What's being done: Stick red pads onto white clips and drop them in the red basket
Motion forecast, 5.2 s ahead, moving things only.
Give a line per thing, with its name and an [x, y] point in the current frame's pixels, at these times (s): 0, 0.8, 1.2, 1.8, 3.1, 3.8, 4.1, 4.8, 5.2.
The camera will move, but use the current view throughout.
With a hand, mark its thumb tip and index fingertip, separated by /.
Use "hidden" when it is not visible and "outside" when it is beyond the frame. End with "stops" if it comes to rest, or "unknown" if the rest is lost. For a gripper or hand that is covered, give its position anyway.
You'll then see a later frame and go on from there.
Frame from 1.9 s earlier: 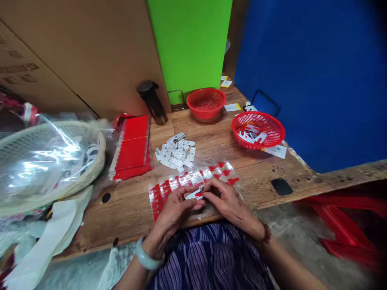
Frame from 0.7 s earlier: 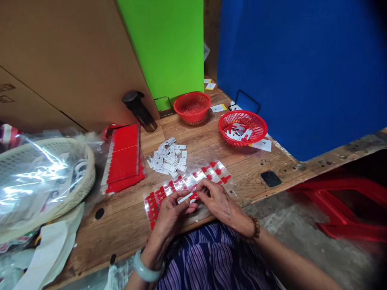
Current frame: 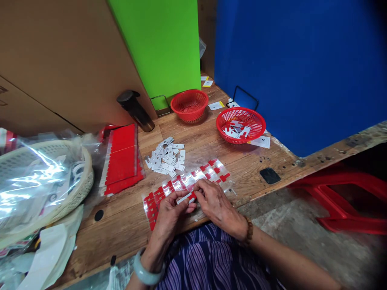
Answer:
white clip: hidden hidden hidden hidden hidden hidden hidden [176, 173] [173, 193]
left hand: [192, 199]/[189, 193] [191, 200]/[187, 193] [186, 196]/[183, 191] [187, 198]/[185, 194] [185, 198]/[186, 195] [181, 194]/[183, 189] [181, 194]/[184, 190] [170, 188]/[173, 184] [172, 188]/[175, 187]
right hand: [198, 192]/[195, 194] [189, 197]/[189, 193] [187, 196]/[189, 192] [187, 190]/[191, 198] [187, 195]/[189, 198] [218, 144]/[220, 142] [177, 169]/[176, 166] [180, 172]/[180, 175] [177, 198]/[177, 196]

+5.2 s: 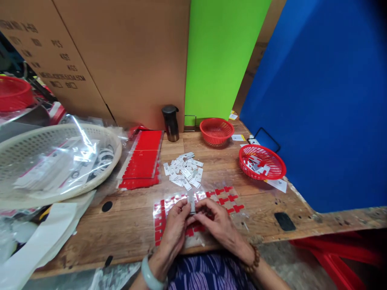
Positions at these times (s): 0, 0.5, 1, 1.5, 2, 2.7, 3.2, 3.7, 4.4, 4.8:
clear sheet of red pads: [198, 216] [198, 216] [198, 216] [204, 213] [216, 210] [216, 207] stops
white clip: [193, 207] [207, 215] [205, 215] [190, 204] [203, 201] [205, 205] [205, 205] [205, 209] [207, 218] [207, 217]
red adhesive pad: hidden hidden hidden hidden hidden hidden hidden [222, 220] [212, 217] [212, 217]
left hand: [195, 202]/[194, 202] [209, 217]/[210, 223] [208, 218]/[208, 222] [193, 205]/[191, 207] [207, 201]/[203, 204] [210, 205]/[206, 202] [209, 206]/[206, 202] [211, 213]/[207, 204] [213, 225]/[210, 211] [213, 225]/[210, 211]
right hand: [196, 214]/[196, 211] [212, 215]/[206, 205] [212, 214]/[206, 206] [230, 208]/[226, 196] [227, 216]/[222, 216] [225, 223]/[218, 217] [225, 225]/[225, 229] [228, 219]/[230, 220] [220, 217]/[220, 219] [219, 216]/[220, 219]

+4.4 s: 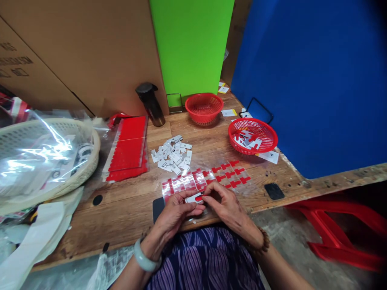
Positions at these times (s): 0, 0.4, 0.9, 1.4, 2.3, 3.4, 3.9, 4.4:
left hand: [200, 205]/[198, 192] [200, 205]/[199, 192] [200, 205]/[199, 192] [197, 204]/[199, 191] [200, 197]/[197, 190] [198, 198]/[195, 191] [199, 198]/[195, 192] [195, 198]/[193, 191]
right hand: [206, 196]/[207, 199] [206, 196]/[207, 199] [204, 196]/[205, 198] [203, 195]/[205, 197] [203, 195]/[203, 197] [204, 192]/[203, 196] [204, 194]/[201, 196] [210, 185]/[206, 183]

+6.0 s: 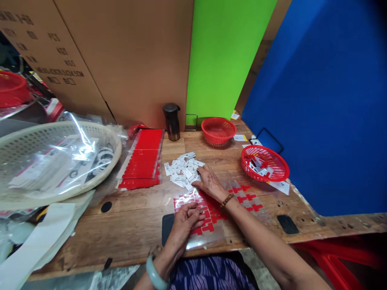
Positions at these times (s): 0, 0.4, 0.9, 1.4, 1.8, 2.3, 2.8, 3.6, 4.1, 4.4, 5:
white clip: hidden [199, 172] [209, 210] [212, 216] [196, 206] [196, 199] [195, 197] [195, 197] [195, 199] [201, 211] [204, 214]
red adhesive pad: hidden hidden hidden hidden hidden hidden hidden hidden [210, 198] [208, 211] [209, 215]
left hand: [201, 210]/[197, 205] [201, 209]/[197, 204] [211, 211]/[209, 211] [218, 218]/[215, 219] [200, 206]/[198, 205] [199, 201]/[195, 196] [196, 201]/[193, 195] [196, 201]/[193, 195] [197, 204]/[194, 196] [203, 220]/[201, 206] [210, 224]/[206, 210]
right hand: [195, 182]/[196, 175] [199, 175]/[202, 175] [215, 212]/[212, 202] [219, 216]/[215, 210] [220, 193]/[217, 191] [215, 190]/[211, 192] [216, 192]/[211, 193] [210, 197]/[210, 199] [215, 198]/[215, 199] [214, 209]/[215, 211] [217, 216]/[215, 220]

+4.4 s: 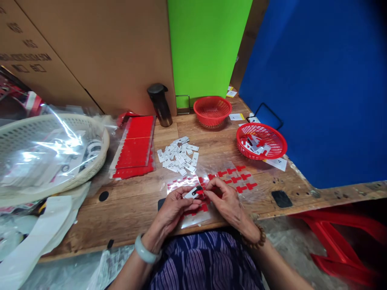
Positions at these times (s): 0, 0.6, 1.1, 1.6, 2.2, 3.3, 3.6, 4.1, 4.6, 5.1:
left hand: [196, 201]/[194, 189] [201, 205]/[199, 192] [202, 204]/[200, 192] [200, 204]/[200, 192] [203, 203]/[200, 192] [203, 200]/[199, 191] [204, 199]/[199, 192] [203, 199]/[199, 193] stops
right hand: [206, 191]/[207, 192] [209, 196]/[207, 201] [211, 197]/[207, 201] [210, 197]/[207, 201] [209, 197]/[206, 201] [210, 195]/[208, 197] [210, 194]/[208, 196] [209, 195]/[205, 195] [214, 186]/[211, 179] [201, 191]/[202, 195]

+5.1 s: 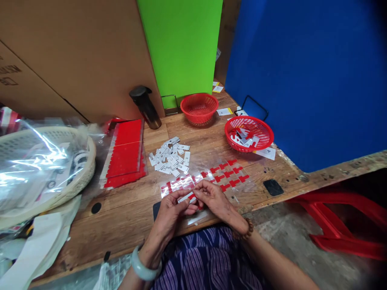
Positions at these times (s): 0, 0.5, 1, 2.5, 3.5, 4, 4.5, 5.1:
white clip: [185, 197] [193, 185] hidden hidden hidden hidden hidden hidden
white clip: hidden hidden hidden [188, 152] [198, 197] [201, 204] [185, 189] [183, 183]
red adhesive pad: [192, 196] [199, 184] hidden hidden hidden hidden hidden hidden
left hand: [194, 199]/[191, 192] [191, 193]/[190, 189] [188, 192]/[184, 187] [187, 190]/[184, 185] [199, 201]/[196, 204] [203, 205]/[202, 210] [188, 190]/[187, 189] [187, 182]/[184, 181]
right hand: [193, 190]/[195, 194] [202, 182]/[207, 184] [191, 158]/[185, 157] [195, 158]/[185, 150] [202, 194]/[198, 185] [205, 202]/[202, 192] [213, 185]/[210, 186] [203, 181]/[201, 183]

